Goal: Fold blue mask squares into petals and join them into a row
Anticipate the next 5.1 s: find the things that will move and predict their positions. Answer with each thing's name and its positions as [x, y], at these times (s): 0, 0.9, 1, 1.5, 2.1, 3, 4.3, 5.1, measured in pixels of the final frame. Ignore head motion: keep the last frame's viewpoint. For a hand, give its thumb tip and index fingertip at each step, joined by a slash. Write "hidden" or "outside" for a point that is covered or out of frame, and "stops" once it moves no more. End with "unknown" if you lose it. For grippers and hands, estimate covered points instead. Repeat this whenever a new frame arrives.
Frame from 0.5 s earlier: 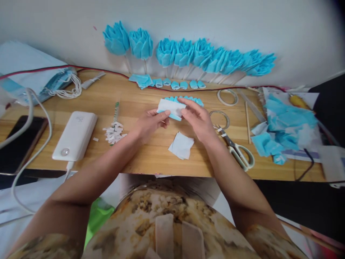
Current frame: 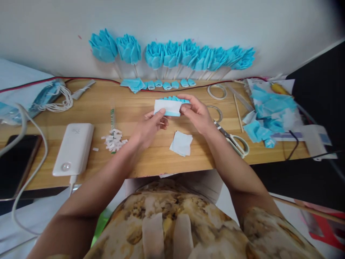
left hand: [168, 107]/[167, 115] [167, 106]/[164, 115] [167, 107]/[165, 115] [168, 108]/[166, 116] [167, 107]/[165, 115] [168, 108]/[164, 114] [165, 111]/[162, 119] [170, 116]/[165, 125]
right hand: [180, 108]/[176, 98] [172, 116]/[175, 110] [171, 116]/[174, 109] [172, 116]/[174, 112] [172, 115]/[175, 113] [173, 113]/[175, 101] [171, 121]/[168, 116] [172, 115]/[172, 109]

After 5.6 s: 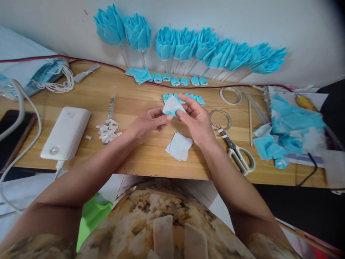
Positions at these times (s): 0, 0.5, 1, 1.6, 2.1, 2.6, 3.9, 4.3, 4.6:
blue and white mask square: [172, 106] [170, 105] [172, 111] [175, 121] [170, 122] [171, 121] [172, 115] [176, 113] [175, 114]
left hand: [177, 116]/[168, 120] [174, 115]/[167, 119] [172, 116]/[165, 121] [174, 120]/[169, 127] [170, 116]/[167, 123] [175, 114]/[168, 123] [173, 111]/[166, 118] [171, 110]/[168, 119] [174, 113]/[168, 117]
right hand: [175, 111]/[175, 96] [174, 110]/[173, 96] [171, 115]/[169, 100] [177, 109]/[174, 109] [177, 117]/[175, 117] [179, 117]/[175, 117] [170, 116]/[177, 119] [175, 111]/[182, 117] [173, 113]/[179, 119]

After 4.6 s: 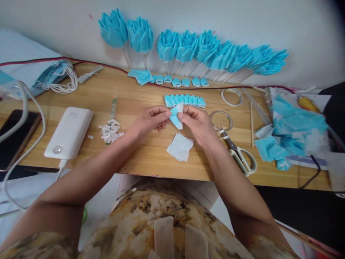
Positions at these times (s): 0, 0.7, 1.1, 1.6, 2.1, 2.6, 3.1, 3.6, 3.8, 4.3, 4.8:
blue and white mask square: [176, 115] [174, 120] [172, 117] [171, 115] [168, 107] [170, 112] [173, 121] [171, 121] [171, 120] [171, 117] [172, 115]
left hand: [176, 114]/[170, 117] [175, 121]/[170, 123] [173, 118]/[167, 120] [171, 115]/[166, 118] [170, 111]/[165, 114] [172, 113]/[164, 116] [175, 122]/[168, 124] [173, 119]/[169, 120] [173, 117]/[169, 119] [173, 116]/[166, 117] [169, 117]/[168, 118]
right hand: [175, 114]/[180, 119] [175, 115]/[174, 111] [183, 106]/[177, 109] [180, 114]/[177, 99] [172, 118]/[169, 118] [177, 112]/[178, 107] [173, 117]/[173, 112] [178, 115]/[171, 115] [179, 115]/[170, 115] [183, 111]/[177, 104] [183, 107]/[180, 115]

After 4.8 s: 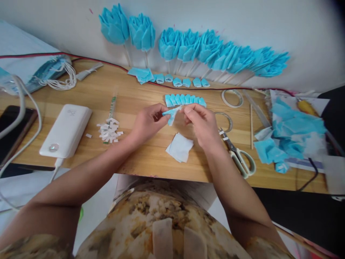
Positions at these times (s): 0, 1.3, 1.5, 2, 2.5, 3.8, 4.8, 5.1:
left hand: [169, 116]/[168, 118] [170, 112]/[165, 115] [170, 110]/[164, 113] [172, 113]/[166, 116] [175, 116]/[169, 117] [172, 110]/[166, 114] [172, 110]/[165, 115] [174, 113]/[167, 117]
right hand: [183, 107]/[180, 115] [175, 114]/[173, 119] [176, 113]/[172, 118] [174, 114]/[175, 117] [173, 114]/[179, 121] [182, 108]/[180, 109] [172, 119]/[171, 119] [173, 118]/[174, 117]

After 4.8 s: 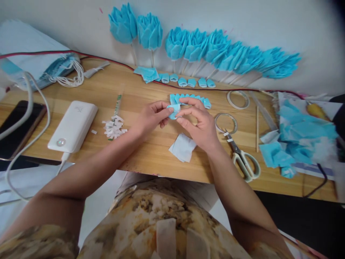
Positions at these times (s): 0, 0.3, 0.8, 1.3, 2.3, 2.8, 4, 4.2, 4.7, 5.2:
blue and white mask square: [174, 111] [175, 112] [177, 115] [181, 109] [179, 108] [178, 112] [178, 122] [179, 123] [177, 118] [179, 120]
left hand: [177, 109]/[170, 114] [179, 112]/[172, 116] [181, 116]/[174, 118] [178, 103]/[175, 112] [179, 111]/[171, 118] [176, 114]/[171, 119] [178, 119]/[172, 126] [179, 122]/[172, 129] [177, 116]/[172, 123] [180, 108]/[173, 120]
right hand: [177, 119]/[175, 118] [178, 117]/[179, 117] [178, 116]/[178, 104] [183, 111]/[181, 101] [180, 114]/[179, 101] [184, 110]/[182, 102] [181, 116]/[180, 97] [182, 114]/[181, 100] [185, 109]/[184, 100] [186, 111]/[185, 113]

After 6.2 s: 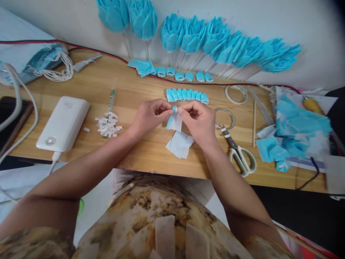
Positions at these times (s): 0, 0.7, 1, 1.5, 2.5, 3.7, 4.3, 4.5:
blue and white mask square: [175, 119] [174, 116] [176, 116] [178, 114] [170, 111] [173, 111] [170, 108] [172, 110]
left hand: [175, 112]/[170, 113] [173, 109]/[167, 111] [178, 112]/[171, 111] [176, 102]/[171, 104] [167, 99]/[163, 106] [166, 106]/[166, 104] [165, 102]/[164, 100] [167, 104]/[167, 102]
right hand: [179, 109]/[179, 114] [179, 107]/[179, 92] [176, 108]/[176, 96] [178, 106]/[178, 94] [181, 106]/[181, 110] [185, 104]/[184, 92] [177, 113]/[177, 91] [178, 110]/[178, 98]

